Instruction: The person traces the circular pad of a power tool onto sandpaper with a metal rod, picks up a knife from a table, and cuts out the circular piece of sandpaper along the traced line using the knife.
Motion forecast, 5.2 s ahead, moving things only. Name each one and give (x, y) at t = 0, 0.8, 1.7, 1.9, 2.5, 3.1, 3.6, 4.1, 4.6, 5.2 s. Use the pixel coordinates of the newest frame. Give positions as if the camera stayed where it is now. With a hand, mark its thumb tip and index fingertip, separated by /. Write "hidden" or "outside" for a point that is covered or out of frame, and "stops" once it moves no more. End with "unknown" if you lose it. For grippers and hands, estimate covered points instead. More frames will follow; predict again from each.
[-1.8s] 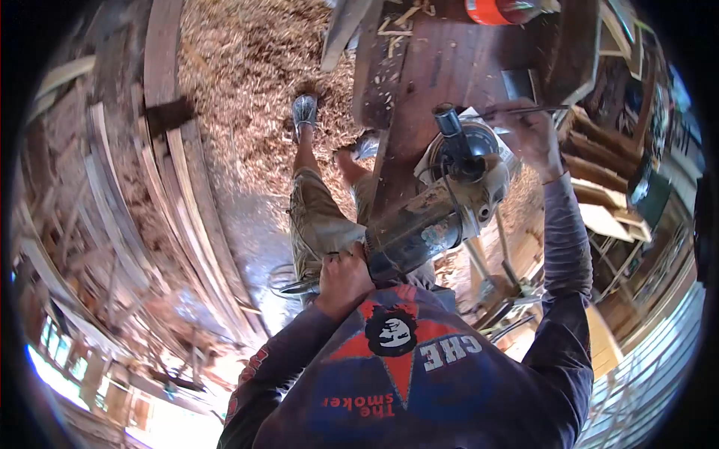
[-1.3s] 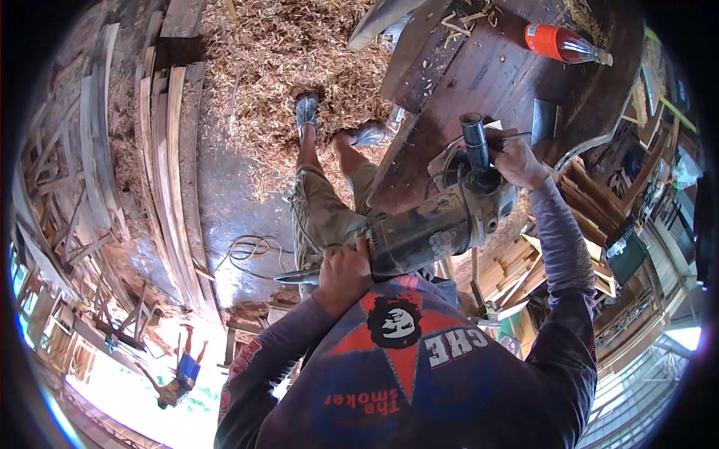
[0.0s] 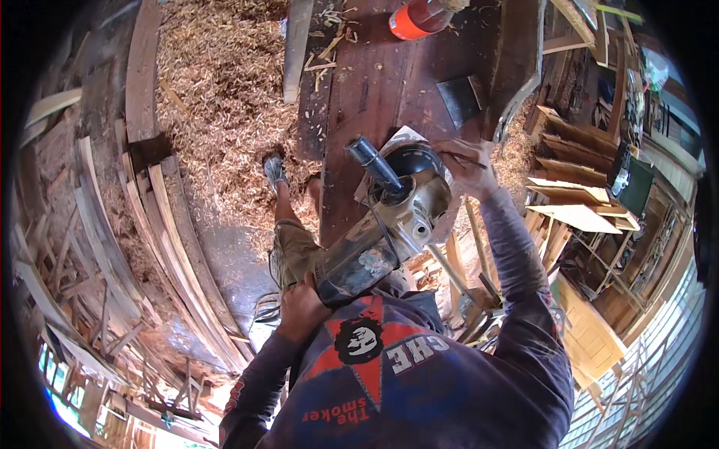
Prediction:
angle grinder with round white pad: (382, 236) (378, 229) (373, 179) (372, 165) (393, 99) (409, 100) (440, 83) (447, 77) (410, 68) (413, 67)
thin metal rod: (458, 157) (461, 150) (458, 217) (460, 216) (499, 163) (533, 120) (563, 76) (522, 65) (431, 275) (407, 289)
left hand: (331, 301)/(309, 276) (324, 302)/(302, 272) (270, 172)/(279, 149) (266, 134)/(286, 115) (255, 80)/(278, 80) (268, 63)/(292, 68) (313, 53)/(322, 92) (337, 41)/(328, 78) (308, 53)/(304, 54) (306, 69)/(322, 41)
right hand: (446, 156)/(438, 148) (452, 153)/(445, 147) (451, 220)/(440, 206) (452, 218)/(440, 207) (504, 158)/(478, 167) (461, 194)/(452, 196) (559, 106)/(549, 120) (521, 67)/(514, 96) (431, 271)/(417, 270) (393, 295)/(399, 293)

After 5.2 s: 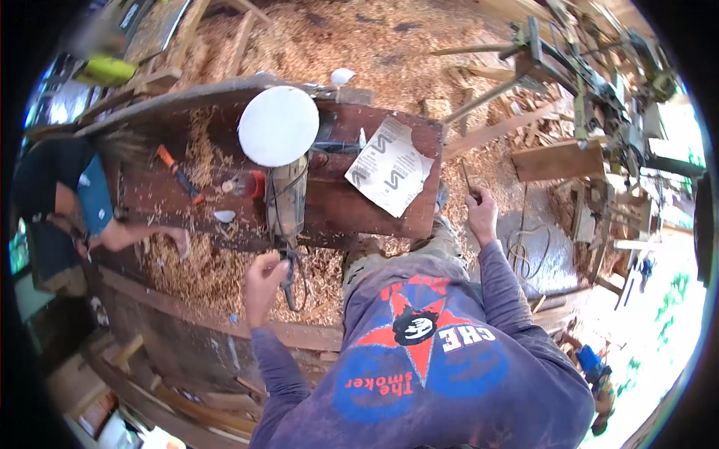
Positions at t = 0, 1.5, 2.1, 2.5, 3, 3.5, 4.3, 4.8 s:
sandpaper sheet: (389, 166) (390, 279) (407, 230) (332, 77) outside outside outside outside
left hand: (285, 267)/(271, 255) (397, 259)/(387, 258) (393, 184)/(385, 187) (323, 66)/(319, 73) outside outside outside outside
right hand: (469, 195)/(470, 187) (359, 132)/(353, 130) (342, 127)/(323, 129) (379, 6)/(375, 10) outside outside outside outside

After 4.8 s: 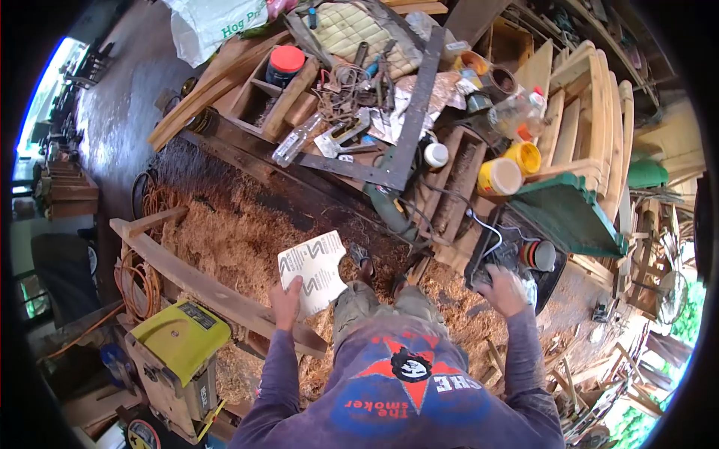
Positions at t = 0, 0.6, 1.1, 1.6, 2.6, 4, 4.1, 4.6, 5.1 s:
sandpaper sheet: (312, 272) (300, 264) (303, 256) (302, 259) (355, 226) (503, 314) (504, 322) (499, 339) (511, 351)
steel carpenter's square: (411, 137) (412, 134) (360, 101) (386, 124) (402, 135) stops
green plastic tool case: (539, 236) (539, 236) (539, 236) (539, 236) (539, 236) (546, 268) (548, 274) (553, 327) (564, 324)
left hand: (298, 279)/(297, 278) (285, 270)/(285, 272) (288, 261)/(289, 259) (285, 263)/(285, 263) (323, 183)/(325, 186) (526, 272)/(549, 249) (527, 285)/(551, 258) (531, 340)/(554, 319) (542, 329)/(562, 308)
right hand: (478, 289)/(489, 268) (395, 164)/(409, 165) (349, 110)/(357, 113) (380, 147)/(380, 143) (487, 333)/(482, 326) (504, 297)/(504, 294) (504, 303)/(505, 300) (508, 356)/(510, 347) (503, 352)/(506, 341)

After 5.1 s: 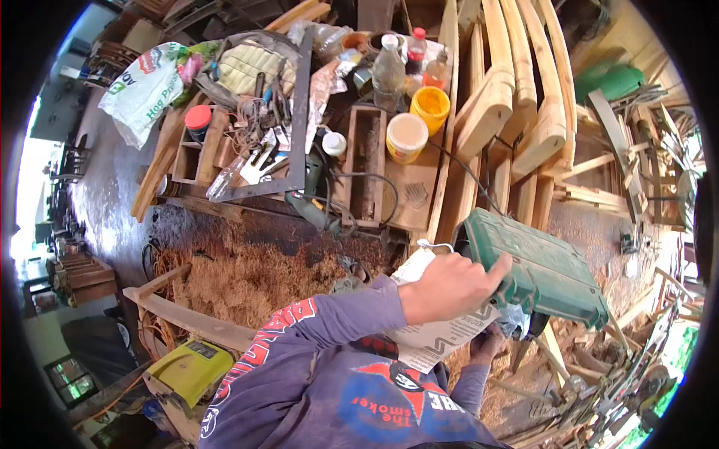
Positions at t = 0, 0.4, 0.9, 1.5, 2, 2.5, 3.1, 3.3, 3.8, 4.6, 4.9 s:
sandpaper sheet: (438, 326) (413, 254) (386, 275) (275, 269) (234, 225) (201, 214) (204, 214) (201, 215) (247, 218) (181, 287) (170, 282)
steel carpenter's square: (299, 146) (299, 146) (299, 146) (299, 146) (296, 127) (246, 117) (230, 111) (230, 110) (335, 121) (327, 104) (327, 104)
green plastic tool case: (532, 275) (509, 200) (495, 201) (494, 208) stops
worn printed magazine: (318, 95) (318, 95) (318, 95) (318, 95) (325, 103) (306, 106) (284, 2) (294, 27) (318, 85) stops
left hand: (481, 291)/(502, 255) (446, 197)/(455, 167) (419, 223)/(434, 183) (257, 214)/(258, 208) (235, 192)/(243, 195) (215, 161)/(214, 161) (207, 168)/(203, 165) (206, 168)/(203, 164) (263, 182)/(276, 187) (191, 256)/(196, 258) (175, 260)/(178, 261)
right hand: (491, 325)/(493, 311) (478, 262)/(477, 254) (475, 255)/(466, 253) (337, 205)/(341, 202) (334, 94)/(343, 105) (304, 103)/(316, 99) outside (298, 19)/(307, 17) (363, 129)/(376, 121) (218, 92)/(226, 87) (215, 103)/(224, 99)

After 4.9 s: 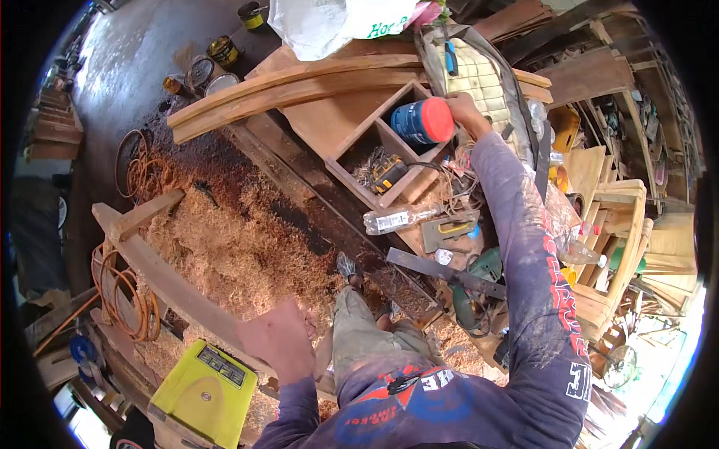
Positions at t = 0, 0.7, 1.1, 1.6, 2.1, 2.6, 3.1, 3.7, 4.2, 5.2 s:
sandpaper sheet: (276, 339) (270, 303) (283, 294) (283, 295) (306, 294) (296, 307) (319, 300) (423, 354) (476, 392) (487, 373)
quilted tool bag: (477, 84) (496, 95) (474, 90) stops
blue-handled knife: (495, 154) (495, 154) (495, 154) (495, 154) (495, 154) (517, 186) (543, 234) outside outside (539, 433)
left hand: (293, 305)/(298, 308) (295, 275)/(300, 282) (308, 273)/(306, 291) (305, 278)/(303, 287) (326, 276)/(323, 283) (302, 280)/(300, 285) (335, 274)/(332, 272) (434, 350)/(436, 346) (471, 399)/(472, 396) (481, 381)/(472, 379)
right hand: (436, 100)/(440, 102) (488, 133)/(492, 126) (462, 141)/(468, 134) (459, 213)/(475, 188) (511, 176)/(509, 166) (490, 167)/(498, 163) (558, 249)/(550, 233) outside outside (540, 429)/(534, 433)

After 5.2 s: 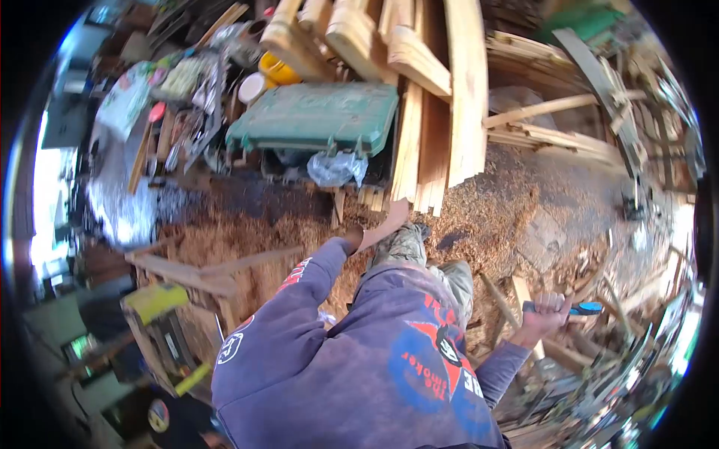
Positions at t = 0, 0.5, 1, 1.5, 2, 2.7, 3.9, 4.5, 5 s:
sandpaper sheet: (385, 224) (383, 329) (353, 413) (388, 445) outside outside outside outside hidden
blue-handled knife: (571, 308) (510, 235) (313, 376) outside outside outside outside outside outside
left hand: (371, 237)/(361, 240) (348, 337)/(351, 336) (336, 428)/(337, 421) outside outside outside outside outside outside
right hand: (572, 297)/(556, 312) (498, 256)/(502, 258) (337, 388)/(326, 385) (356, 448)/(357, 444) outside outside outside outside outside

